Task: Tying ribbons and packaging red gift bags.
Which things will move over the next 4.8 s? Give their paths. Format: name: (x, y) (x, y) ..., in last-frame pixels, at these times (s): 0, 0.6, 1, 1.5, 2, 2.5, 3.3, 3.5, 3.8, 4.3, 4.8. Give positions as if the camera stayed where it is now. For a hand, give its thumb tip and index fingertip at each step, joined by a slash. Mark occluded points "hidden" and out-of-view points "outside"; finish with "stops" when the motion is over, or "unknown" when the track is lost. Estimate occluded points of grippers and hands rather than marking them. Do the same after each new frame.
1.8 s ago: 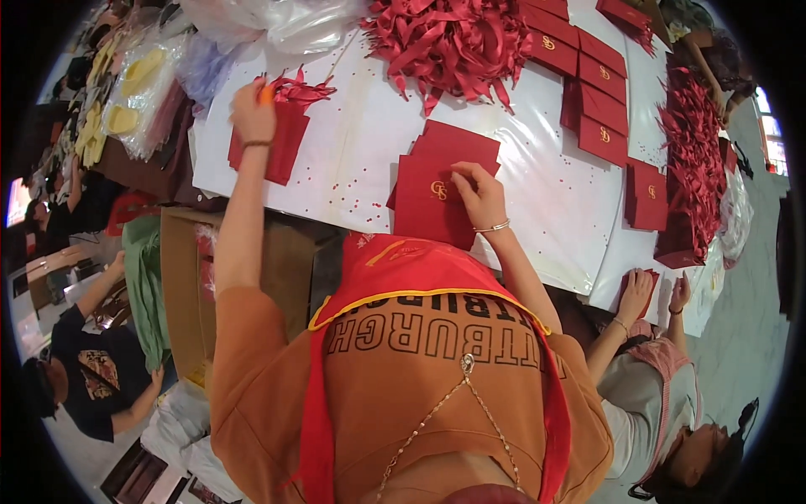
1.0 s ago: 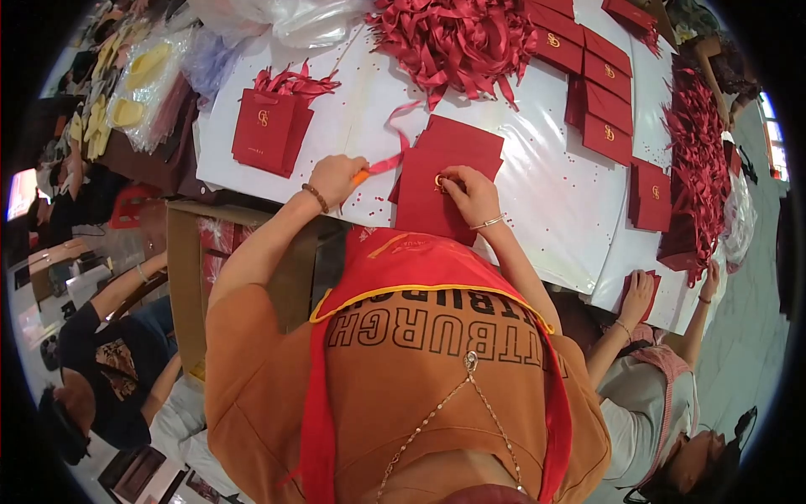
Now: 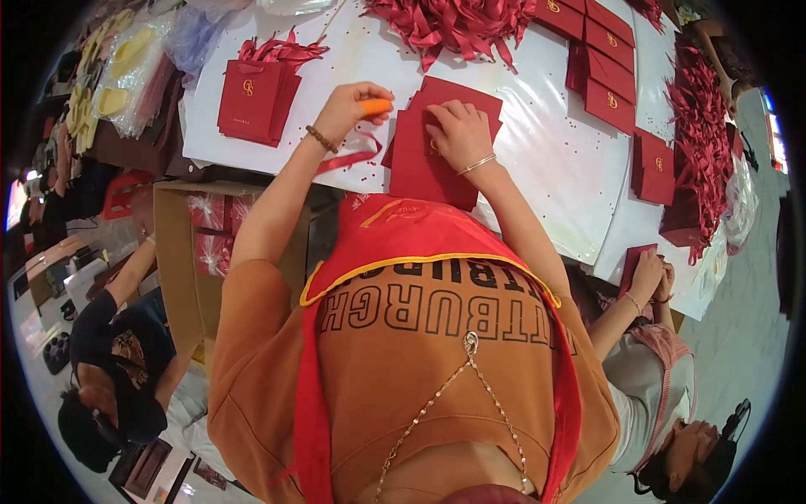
red paper gift bag with gold logo: (435, 159) (443, 168) (442, 168) (442, 171) (443, 168) (438, 166) (439, 163) (440, 159) (451, 143) (436, 162) (432, 167)
red satin ribbon: (363, 155) (361, 173) (360, 185) (359, 201) (365, 187) (378, 173) (376, 176) (444, 103) (377, 136) (365, 143) (402, 172)
left hand: (384, 100)/(387, 99) (418, 126)/(422, 121) (420, 125)/(426, 122) (425, 134)/(428, 128) (426, 119)/(430, 106) (427, 123)/(415, 119) (425, 82)/(418, 80) (414, 130)/(400, 101) (331, 168)/(339, 136) (330, 80)/(351, 69) (426, 122)/(426, 118)
right hand: (435, 126)/(436, 113) (434, 132)/(437, 112) (434, 133)/(436, 114) (434, 132)/(434, 120) (436, 133)/(435, 115) (440, 146)/(446, 132) (441, 144)/(443, 131) (445, 127)/(450, 111) (459, 109)/(462, 91) (435, 125)/(441, 108) (463, 145)/(466, 128)

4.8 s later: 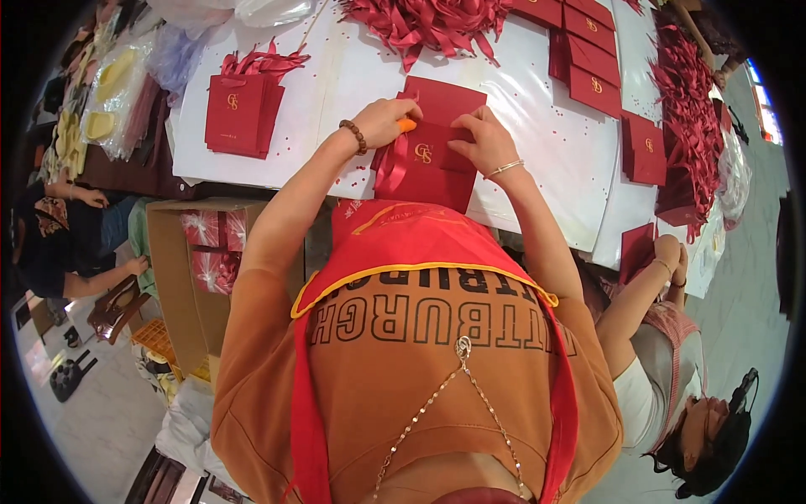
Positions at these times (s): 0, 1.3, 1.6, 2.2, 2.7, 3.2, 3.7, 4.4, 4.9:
red satin ribbon: (393, 174) (412, 185) (420, 183) (427, 182) (419, 181) (403, 183) (404, 178) (403, 177) (417, 178)
left hand: (413, 122)/(413, 118) (438, 134)/(436, 129) (439, 136)/(438, 132) (438, 141)/(438, 128) (434, 138)/(438, 123) (433, 137)/(429, 131) (432, 137)/(432, 132) (430, 137)/(428, 134) (436, 142)/(433, 132)
right hand: (452, 142)/(454, 125) (449, 142)/(453, 132) (451, 141)/(453, 132) (453, 143)/(447, 134) (449, 141)/(444, 131) (446, 140)/(445, 129) (446, 139)/(445, 129) (447, 138)/(443, 131) (447, 153)/(449, 141)

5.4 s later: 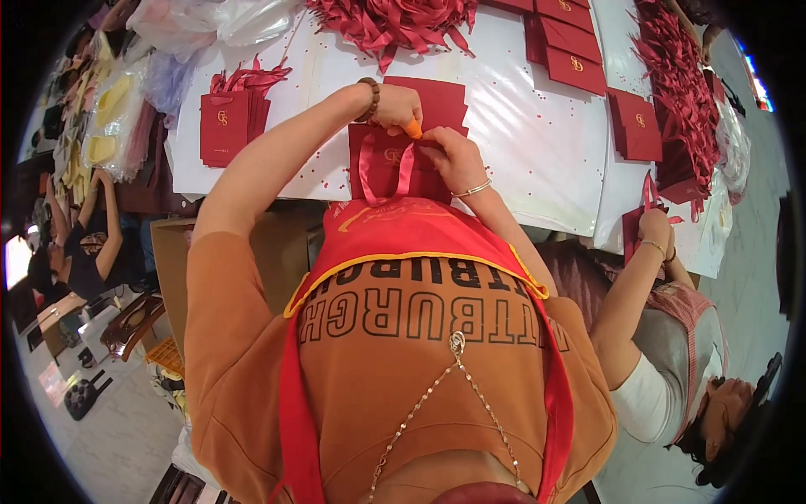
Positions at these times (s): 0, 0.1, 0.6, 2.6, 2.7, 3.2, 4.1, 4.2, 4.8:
red paper gift bag with gold logo: (398, 169) (399, 167) (398, 171) (389, 118) (430, 133) (416, 148) stops
red satin ribbon: (378, 199) (379, 198) (387, 195) (434, 51) (501, 55) (418, 85) stops
red satin ribbon: hidden hidden hidden hidden hidden hidden (318, 97) (330, 84) (298, 122)
left hand: (413, 134)/(403, 137) (412, 137)/(403, 140) (417, 132)/(411, 130) (371, 58)/(386, 54) (414, 95)/(421, 87) (381, 91)/(372, 86) (297, 148)/(288, 137) (317, 112)/(306, 98) (366, 80)/(364, 76)
right hand: (425, 149)/(426, 137) (425, 148)/(427, 135) (423, 147)/(427, 135) (442, 129)/(440, 116) (457, 103)/(453, 88) (428, 143)/(425, 136) (416, 128)/(410, 120) (414, 128)/(408, 119) (420, 111)/(417, 103)

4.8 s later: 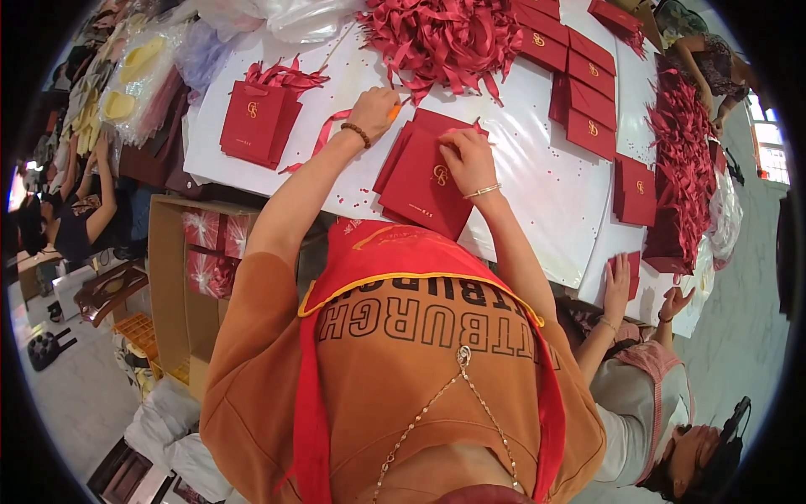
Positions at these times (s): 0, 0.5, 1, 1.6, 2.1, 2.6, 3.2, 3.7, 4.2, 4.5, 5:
red satin ribbon: (324, 132) (314, 155) (332, 171) (332, 172) (334, 173) (332, 171) (334, 172) (346, 170) (361, 175) (373, 180) (376, 177)
left hand: (398, 107)/(396, 102) (399, 120)/(401, 122) (409, 155)/(413, 149) (407, 147)/(409, 141) (416, 152)/(414, 146) (416, 148)/(417, 147) (419, 147)/(421, 143) (424, 159)/(427, 152) (415, 162)/(409, 149) (415, 152)/(410, 153) (421, 154)/(415, 151)
right hand: (444, 149)/(443, 140) (437, 152)/(436, 142) (429, 161)/(433, 143) (431, 160)/(433, 142) (430, 161)/(433, 143) (432, 161)/(434, 143) (432, 161)/(432, 142) (428, 162)/(430, 151) (430, 166)/(435, 151) (423, 173)/(426, 162) (423, 171)/(427, 164)

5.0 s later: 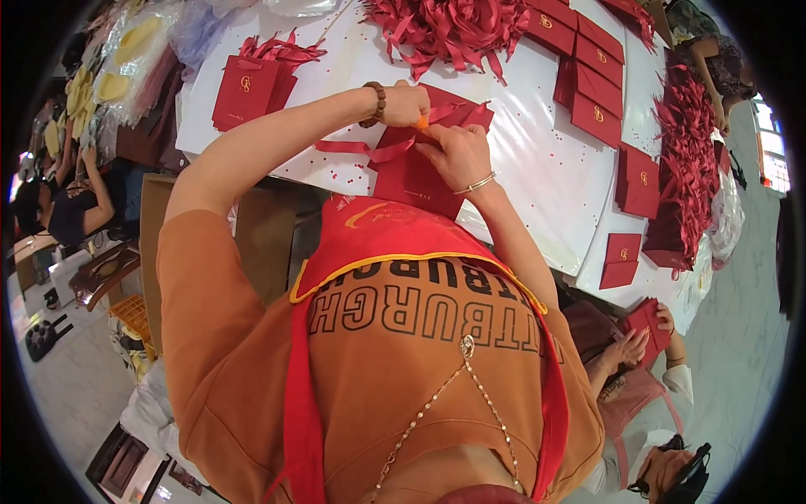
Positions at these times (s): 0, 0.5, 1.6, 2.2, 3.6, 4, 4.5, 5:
red satin ribbon: (371, 152) (373, 136) (375, 132) (396, 103) (376, 139) stops
left hand: (419, 130)/(413, 127) (362, 86)/(362, 87) (366, 74)/(381, 68) (422, 130)/(425, 122) (437, 150)/(433, 149) stops
right hand: (421, 147)/(425, 141) (423, 144)/(431, 132) (415, 139)/(418, 125) (450, 151)/(454, 139) stops

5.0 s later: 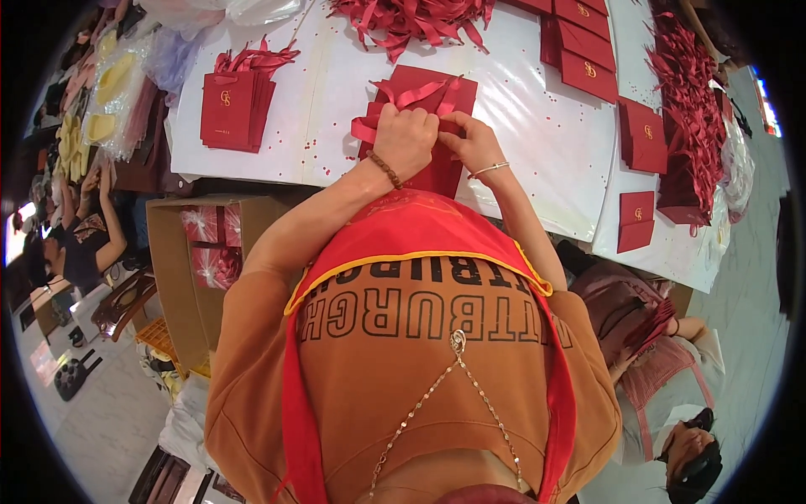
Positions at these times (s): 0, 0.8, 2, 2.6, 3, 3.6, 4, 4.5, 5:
red paper gift bag with gold logo: (414, 157) (409, 156) (406, 159) (398, 159) (396, 158) (394, 160) (392, 157) (380, 134) (240, 99)
red satin ribbon: (433, 87) (433, 87) (433, 87) (433, 87) (433, 87) (431, 99) (413, 99) (374, 73) (210, 34)
red satin ribbon: (361, 129) (359, 124) (343, 131) (361, 156) (371, 146) (371, 146) (382, 127) (387, 99) (226, 48)
left hand: (426, 131)/(426, 131) (422, 131)/(417, 127) (421, 135)/(414, 118) (412, 126)/(409, 131) (394, 65)/(392, 78) (402, 106)/(400, 106) (412, 82)/(406, 86) (359, 99)/(362, 91) (217, 83)/(221, 70)
right hand: (440, 135)/(440, 121) (440, 141)/(438, 122) (432, 142)/(435, 126) (426, 145)/(428, 130) (425, 146)/(429, 131) (422, 143)/(427, 127) (413, 143)/(423, 114) (408, 122)/(438, 83) (308, 96)/(319, 77)

